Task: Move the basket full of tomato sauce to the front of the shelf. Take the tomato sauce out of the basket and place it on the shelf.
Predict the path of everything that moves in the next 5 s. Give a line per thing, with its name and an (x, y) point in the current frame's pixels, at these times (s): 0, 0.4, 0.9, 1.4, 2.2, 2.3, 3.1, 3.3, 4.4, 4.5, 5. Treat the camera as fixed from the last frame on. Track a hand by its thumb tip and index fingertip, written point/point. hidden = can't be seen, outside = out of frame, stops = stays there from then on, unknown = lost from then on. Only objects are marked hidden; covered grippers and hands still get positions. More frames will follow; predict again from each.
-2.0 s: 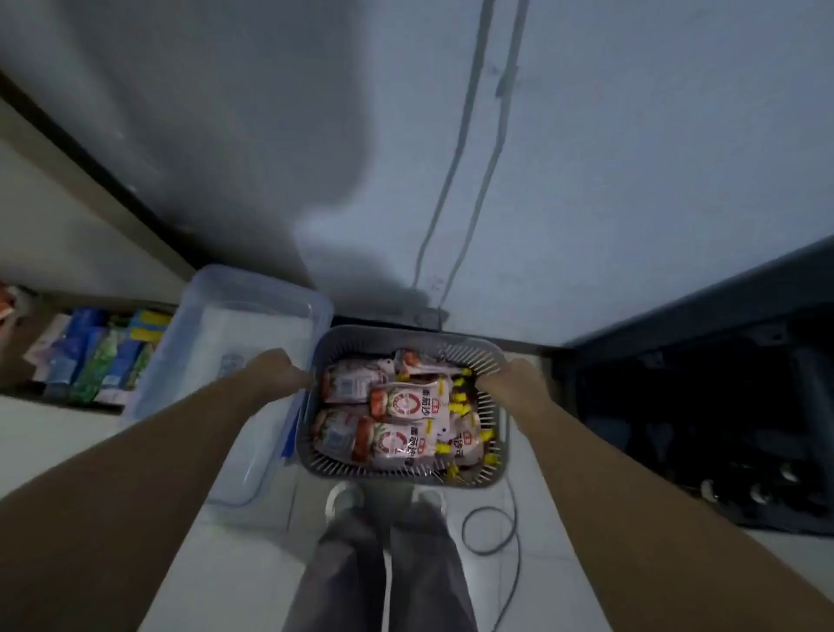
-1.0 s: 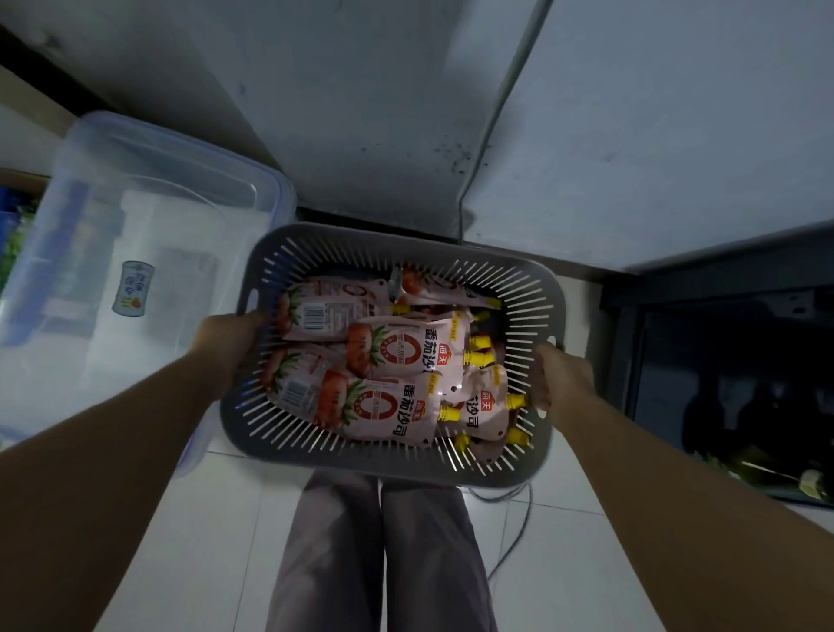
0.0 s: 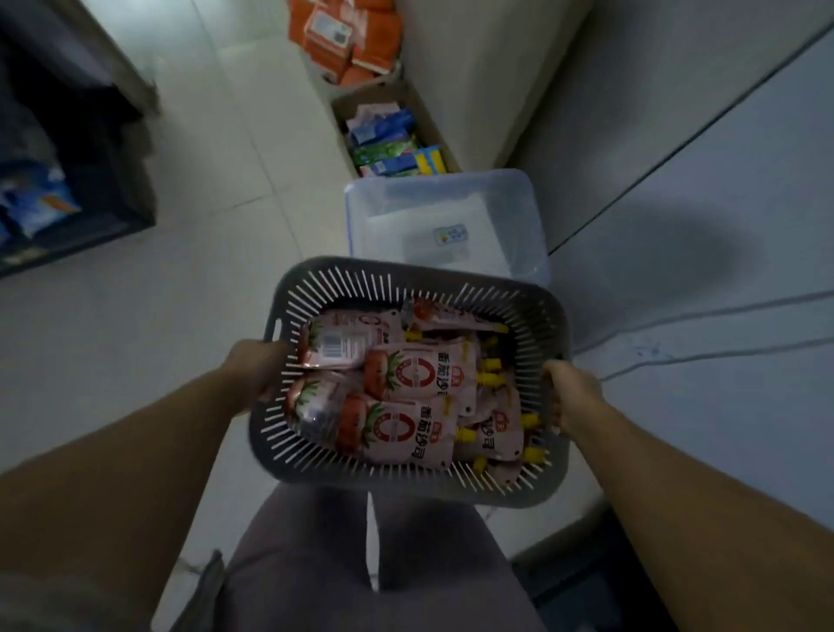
gray plastic basket: (409, 382) (251, 383) outside outside outside outside outside outside outside outside outside
left hand: (293, 350)/(287, 368) (58, 427)/(43, 444) outside outside outside outside outside outside outside outside outside
right hand: (540, 374)/(539, 380) (352, 314)/(347, 319) (15, 252)/outside outside outside outside outside outside outside outside outside

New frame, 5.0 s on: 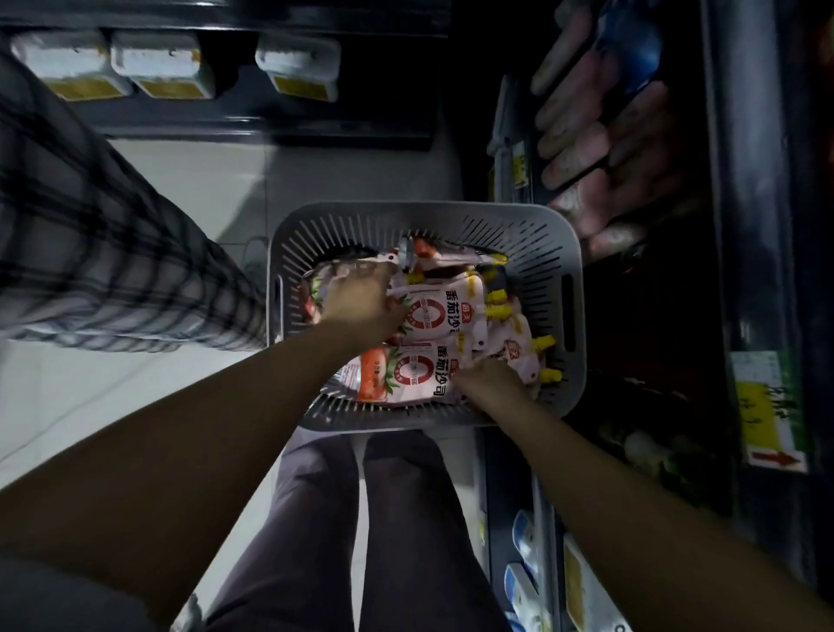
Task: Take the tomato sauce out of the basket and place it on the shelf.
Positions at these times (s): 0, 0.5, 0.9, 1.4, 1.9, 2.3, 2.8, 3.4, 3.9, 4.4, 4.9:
pink tomato sauce pouch: (437, 310) (439, 307) (371, 319) (386, 334) (385, 214) outside hidden hidden hidden hidden hidden
pink tomato sauce pouch: (409, 371) (413, 363) (479, 313) (479, 315) (581, 216) hidden hidden hidden hidden hidden hidden
left hand: (402, 302)/(394, 268) (415, 315)/(406, 282) (370, 343)/(359, 315) (386, 339)/(378, 335) (420, 277)/(409, 254) unknown
right hand: (452, 373)/(455, 383) (452, 361)/(469, 357) (464, 315)/(480, 316) (460, 318)/(480, 315) (537, 266)/(529, 233) unknown

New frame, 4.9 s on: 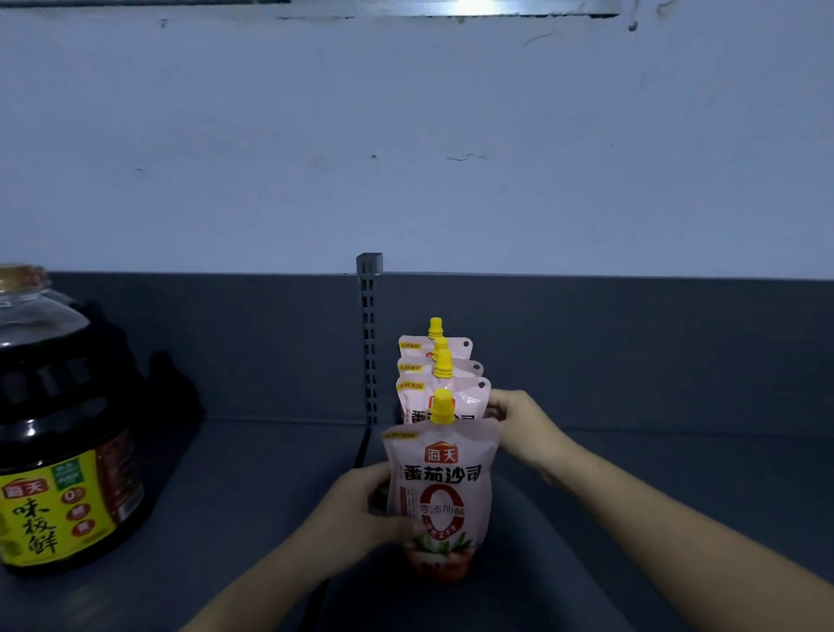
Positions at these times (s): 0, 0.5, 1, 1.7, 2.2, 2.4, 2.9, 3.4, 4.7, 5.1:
pink tomato sauce pouch: (442, 498) (442, 494) (440, 470) (441, 465) (442, 457) (441, 457) (420, 460) stops
left hand: (419, 529)/(428, 487) (423, 498)/(433, 471) (421, 475)/(429, 453) (401, 495)/(390, 469) (441, 521)/(433, 456) (437, 527)/(421, 458) outside/(146, 617) outside outside outside
right hand: (466, 431)/(451, 419) (472, 415)/(470, 397) (471, 424)/(471, 418) (508, 486)/(511, 482) (459, 498)/(473, 486) (462, 498)/(484, 476) outside outside unknown

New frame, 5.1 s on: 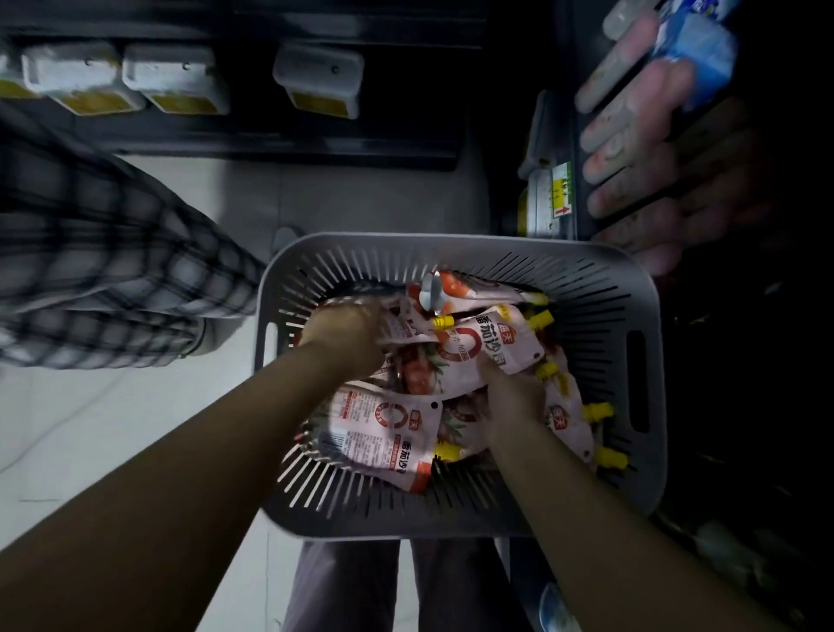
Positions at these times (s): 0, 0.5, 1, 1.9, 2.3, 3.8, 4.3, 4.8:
pink tomato sauce pouch: (378, 323) (401, 406) (378, 403) hidden hidden hidden hidden hidden
pink tomato sauce pouch: (469, 349) (507, 399) (495, 347) hidden hidden hidden hidden hidden
left hand: (386, 341)/(378, 301) (438, 421)/(420, 398) (406, 397)/(398, 387) unknown
right hand: (477, 352)/(477, 356) (519, 387)/(524, 367) (491, 314)/(483, 348) unknown

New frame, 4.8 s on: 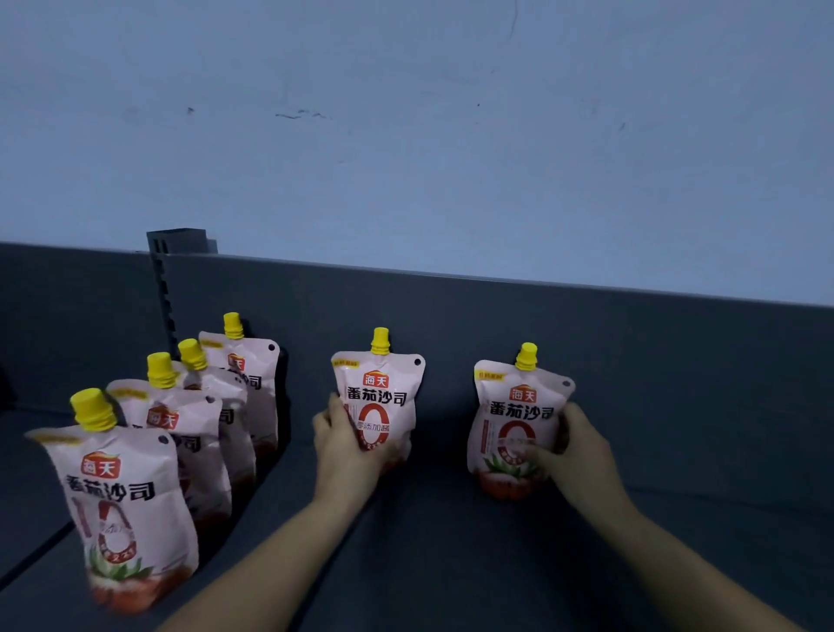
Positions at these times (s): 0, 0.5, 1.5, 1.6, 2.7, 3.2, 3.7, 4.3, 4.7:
pink tomato sauce pouch: (375, 410) (373, 411) (361, 423) stops
pink tomato sauce pouch: (516, 430) (512, 430) (510, 414) stops
left hand: (405, 439)/(350, 388) (401, 453)/(358, 402) (323, 579)/(310, 559) (264, 617)/(253, 597) unknown
right hand: (513, 448)/(532, 413) (517, 457)/(532, 441) (393, 577)/(392, 547) (365, 614)/(361, 580) unknown

